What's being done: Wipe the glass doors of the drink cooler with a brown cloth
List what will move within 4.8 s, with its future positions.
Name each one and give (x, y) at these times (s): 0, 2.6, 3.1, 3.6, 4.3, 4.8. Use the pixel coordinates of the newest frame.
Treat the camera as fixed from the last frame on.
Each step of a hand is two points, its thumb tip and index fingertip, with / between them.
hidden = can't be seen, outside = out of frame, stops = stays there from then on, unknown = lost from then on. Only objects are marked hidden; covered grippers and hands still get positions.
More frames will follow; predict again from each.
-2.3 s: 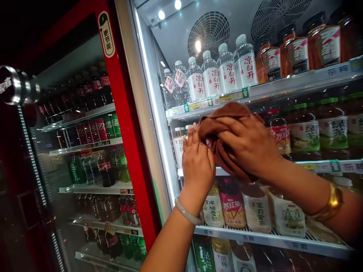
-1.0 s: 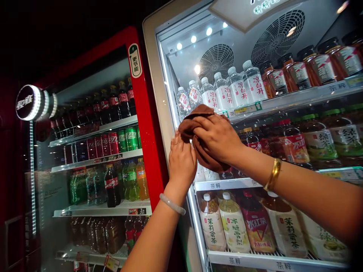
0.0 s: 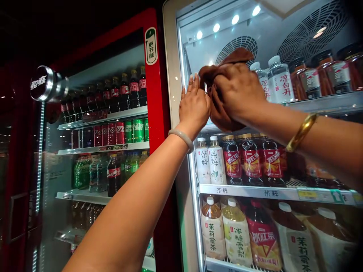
brown cloth: (224, 87) hidden outside outside hidden hidden
left hand: (205, 95)/(207, 85) outside outside outside outside unknown

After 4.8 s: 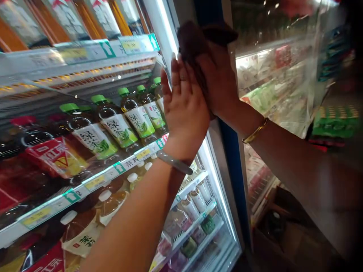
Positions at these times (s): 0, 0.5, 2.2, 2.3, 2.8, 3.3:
brown cloth: (201, 49) (220, 130) hidden (237, 176) (238, 178) (241, 208)
left hand: (196, 96)/(201, 61) (209, 164)/(210, 143) (228, 203)/(228, 186) (229, 206)/(231, 189) (231, 207)/(232, 193) (232, 216)/(230, 205)
right hand: (198, 66)/(193, 63) (209, 144)/(206, 140) unknown

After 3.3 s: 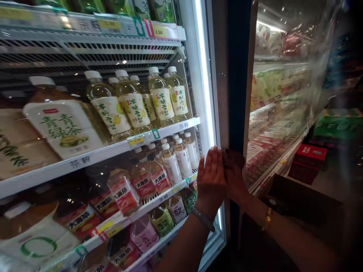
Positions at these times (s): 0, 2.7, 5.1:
brown cloth: (233, 160) (223, 200) (169, 245)
left hand: (220, 166)/(219, 148) (208, 221)/(209, 203) (134, 268)/(124, 256)
right hand: (220, 166)/(218, 152) (214, 209)/(210, 197) (161, 257)/(157, 245)

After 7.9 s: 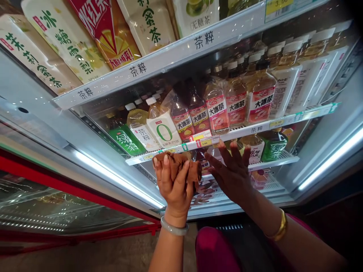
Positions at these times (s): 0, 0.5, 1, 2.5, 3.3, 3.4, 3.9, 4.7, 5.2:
brown cloth: (181, 168) (183, 167) (177, 169) hidden (145, 180) (169, 181) (160, 186) (172, 168) (193, 155)
left hand: (190, 170)/(194, 160) (193, 173)/(195, 165) (186, 172)/(180, 162) unknown
right hand: (212, 165)/(207, 155) (207, 170)/(207, 157) (205, 173)/(207, 157) (186, 175)/(182, 162) (186, 176)/(180, 163) (184, 177)/(179, 163) (184, 176)/(177, 165) (191, 176)/(181, 163) (218, 186)/(208, 175)

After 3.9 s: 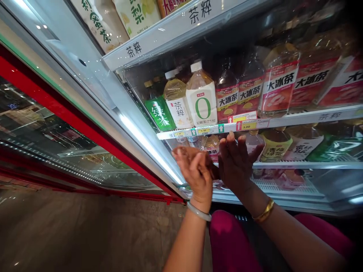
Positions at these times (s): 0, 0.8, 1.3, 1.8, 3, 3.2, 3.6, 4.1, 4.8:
brown cloth: (196, 161) (216, 143) (252, 130) (277, 117) outside outside outside outside outside
left hand: (199, 159)/(197, 151) (227, 149)/(228, 139) (253, 140)/(259, 120) (277, 155)/(255, 116) (277, 123)/(272, 91) (279, 123)/(271, 90) (281, 121)/(278, 86) (283, 121)/(274, 87) outside
right hand: (219, 156)/(220, 141) (235, 155)/(230, 138) (285, 169)/(299, 150) (281, 141)/(263, 123) outside outside outside outside outside

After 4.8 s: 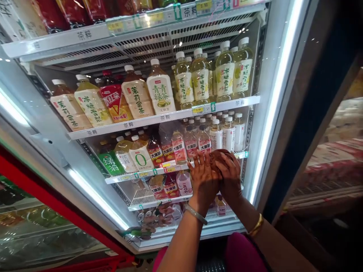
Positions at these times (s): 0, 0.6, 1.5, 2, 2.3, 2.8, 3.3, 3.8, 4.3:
brown cloth: (221, 166) (240, 157) (195, 168) (134, 173) (118, 167) (88, 155) (31, 123) outside outside
left hand: (210, 171)/(208, 154) (211, 169)/(209, 152) (182, 172)/(180, 153) (125, 180)/(112, 165) (124, 174)/(119, 159) (83, 168)/(79, 149) (33, 140)/(25, 118) outside outside
right hand: (219, 168)/(217, 161) (236, 161)/(234, 153) (194, 170)/(187, 162) (130, 185)/(118, 177) unknown

